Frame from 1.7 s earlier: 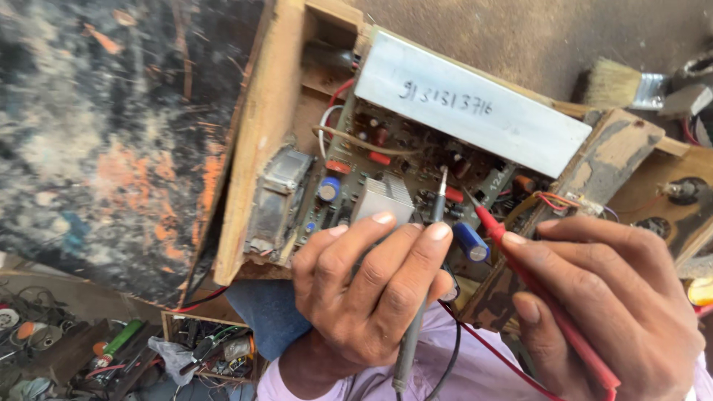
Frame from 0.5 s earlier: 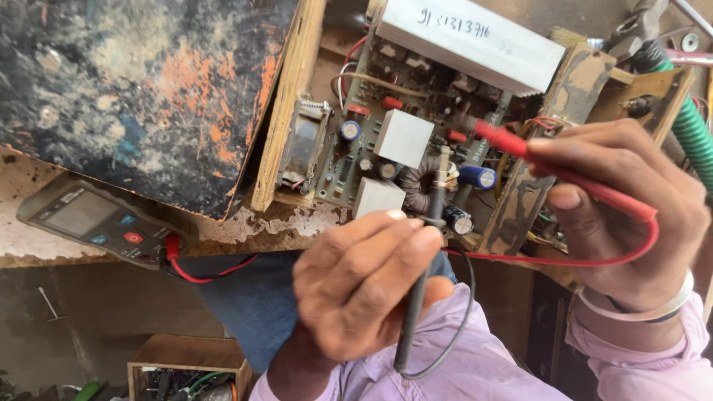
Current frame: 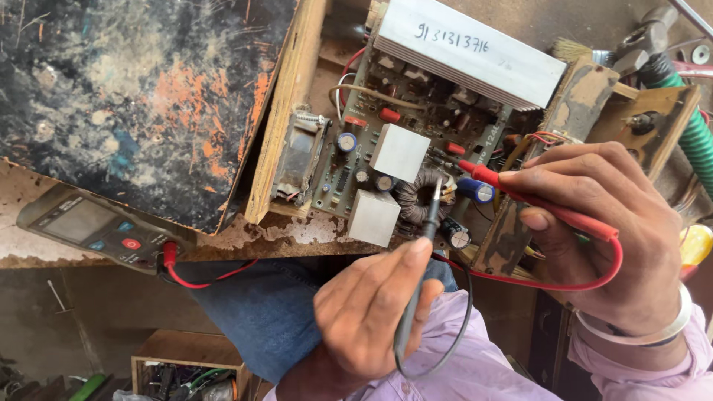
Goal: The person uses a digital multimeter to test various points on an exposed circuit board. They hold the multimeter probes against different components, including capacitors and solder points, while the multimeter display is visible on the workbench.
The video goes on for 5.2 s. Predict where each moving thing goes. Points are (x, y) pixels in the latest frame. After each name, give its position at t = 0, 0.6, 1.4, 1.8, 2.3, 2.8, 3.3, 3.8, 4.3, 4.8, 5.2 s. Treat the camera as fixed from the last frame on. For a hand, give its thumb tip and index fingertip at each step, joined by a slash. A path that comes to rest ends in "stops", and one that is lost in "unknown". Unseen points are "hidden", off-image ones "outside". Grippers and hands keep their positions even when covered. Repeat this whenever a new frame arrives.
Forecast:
red multimeter probe: (537, 198) (528, 204) stops
gray-black multimeter probe: (418, 273) (427, 242) (444, 237) (450, 230) (452, 228) (447, 224) (437, 224) (435, 224) (435, 221) (436, 216) (436, 213)
left hand: (438, 274)/(415, 237) (442, 246)/(426, 208) (452, 242)/(442, 199) (463, 234)/(446, 190) (466, 223)/(445, 183) (459, 227)/(443, 180) (447, 227)/(438, 180) (449, 229)/(436, 183) (451, 229)/(433, 183) (444, 221)/(438, 173) (445, 216)/(437, 171)
right hand: (509, 203)/(516, 175) (503, 206)/(509, 178) (503, 212)/(504, 178) (508, 215)/(500, 178) (507, 216)/(501, 178) stops

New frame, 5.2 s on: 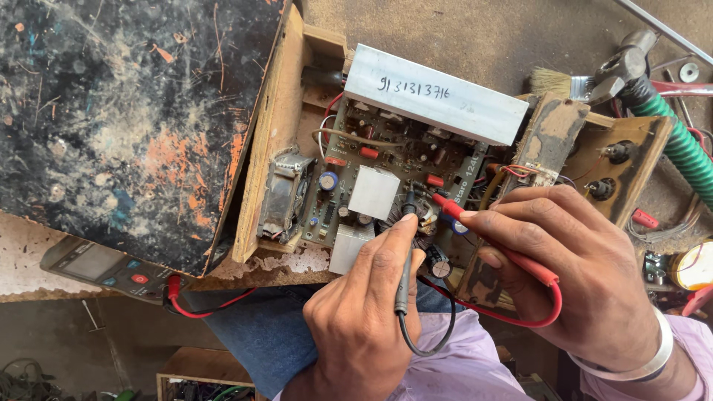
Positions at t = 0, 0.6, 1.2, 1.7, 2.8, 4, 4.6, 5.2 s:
red multimeter probe: (495, 238) (493, 235) (494, 235) (494, 242) (515, 229) (493, 234) (496, 230) (486, 229)
left hand: (417, 251)/(406, 211) (417, 243)/(403, 204) (408, 244)/(401, 209) (411, 246)/(406, 216) (417, 252)/(406, 213) (415, 251)/(404, 213) (415, 251)/(403, 211) (428, 243)/(421, 204)
right hand: (478, 251)/(472, 214) (480, 249)/(473, 215) (483, 260)/(475, 214) (484, 269)/(478, 222) (495, 238)/(496, 207) (474, 246)/(469, 215) (478, 245)/(474, 207) (489, 253)/(464, 198)

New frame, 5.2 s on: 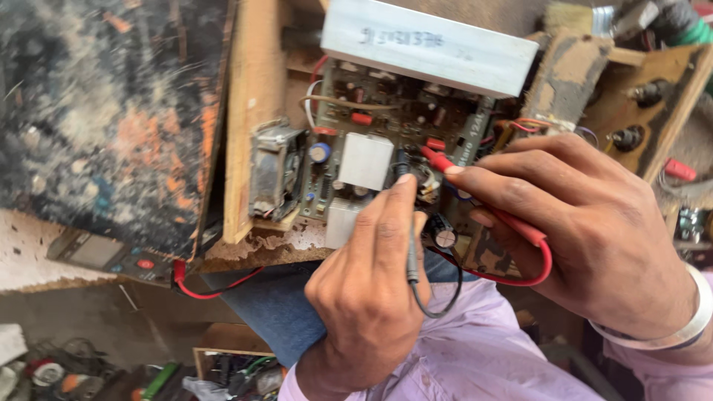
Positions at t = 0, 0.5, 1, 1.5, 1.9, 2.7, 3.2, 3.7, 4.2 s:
red multimeter probe: (482, 195) (481, 192) (481, 193) (481, 193) (477, 193) (476, 193) (476, 193) (475, 193) (498, 190)
right hand: (488, 220)/(455, 162) (493, 228)/(461, 161) (493, 228)/(456, 164) (479, 235)/(453, 166) (472, 234)/(449, 167) (475, 241)/(451, 168) (473, 239)/(450, 168) (473, 239)/(450, 168) (485, 195)/(475, 162)

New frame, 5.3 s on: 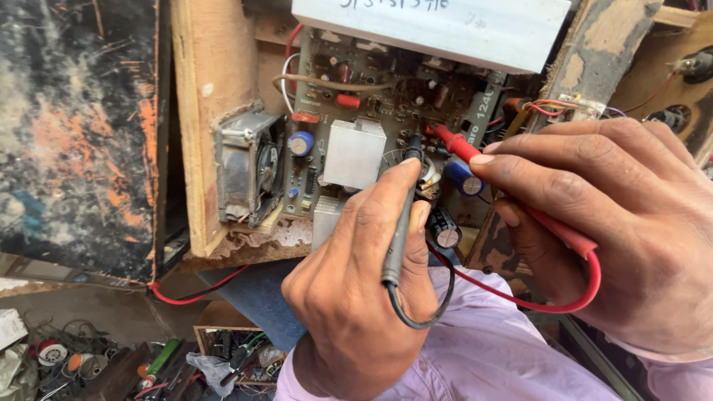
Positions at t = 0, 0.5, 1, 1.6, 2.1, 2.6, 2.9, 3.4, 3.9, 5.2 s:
red multimeter probe: (513, 187) (510, 187) (506, 180) (518, 188) (515, 189) (515, 187) (575, 189) (534, 188) (550, 182) (538, 191)
right hand: (501, 199)/(486, 159) (497, 192)/(482, 157) (487, 182)/(477, 148) (490, 191)/(488, 155) (489, 194)/(480, 158) (501, 194)/(491, 158) (546, 182)/(544, 163) (507, 194)/(501, 158) (514, 185)/(526, 156) (504, 196)/(507, 155)

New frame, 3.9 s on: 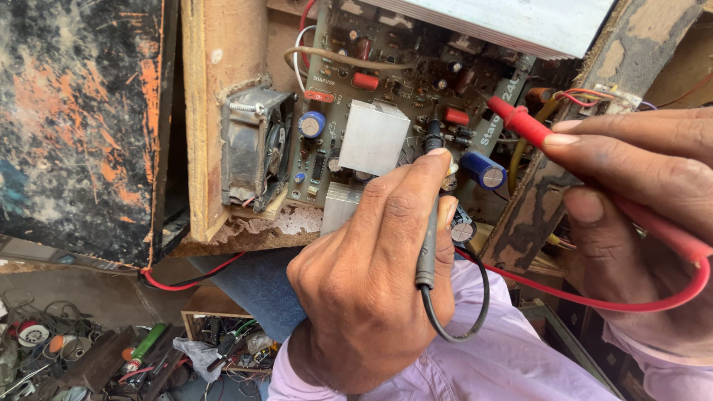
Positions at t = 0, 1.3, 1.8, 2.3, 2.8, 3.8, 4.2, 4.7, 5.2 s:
red multimeter probe: (596, 176) (581, 185) (579, 183) (594, 173) (564, 170) (551, 174) (552, 175) (549, 179) (550, 181)
right hand: (554, 177)/(568, 146) (540, 189)/(548, 144) (542, 185)/(548, 148) (559, 172)/(566, 143) (544, 182)/(544, 137) (551, 168)/(535, 132) (535, 166)/(528, 131) (530, 182)/(521, 138) (537, 177)/(524, 137)

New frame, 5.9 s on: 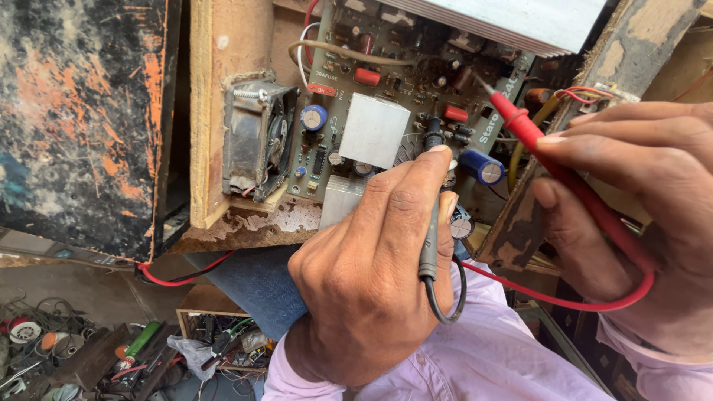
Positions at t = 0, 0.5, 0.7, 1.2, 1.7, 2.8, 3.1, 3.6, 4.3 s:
red multimeter probe: (568, 176) (578, 174) (584, 210) (560, 193) (620, 206) (626, 203) (638, 206) (602, 207) (581, 203)
gray-black multimeter probe: (432, 198) (432, 199) (436, 202) (432, 203) (413, 210) (354, 180) (367, 185) (451, 234) (443, 213)
left hand: (445, 195)/(436, 141) (444, 198)/(438, 143) (447, 200)/(440, 143) (444, 205)/(432, 149) (435, 193)/(425, 150) (374, 182)/(359, 146) (391, 181)/(372, 144) (464, 221)/(457, 157) (454, 210)/(447, 151)
right hand: (546, 179)/(558, 144) (556, 189)/(569, 149) (551, 188)/(543, 163) (535, 177)/(526, 150) (576, 202)/(594, 154) (580, 217)/(601, 169) (589, 214)/(611, 155) (573, 209)/(577, 150) (549, 191)/(545, 145)

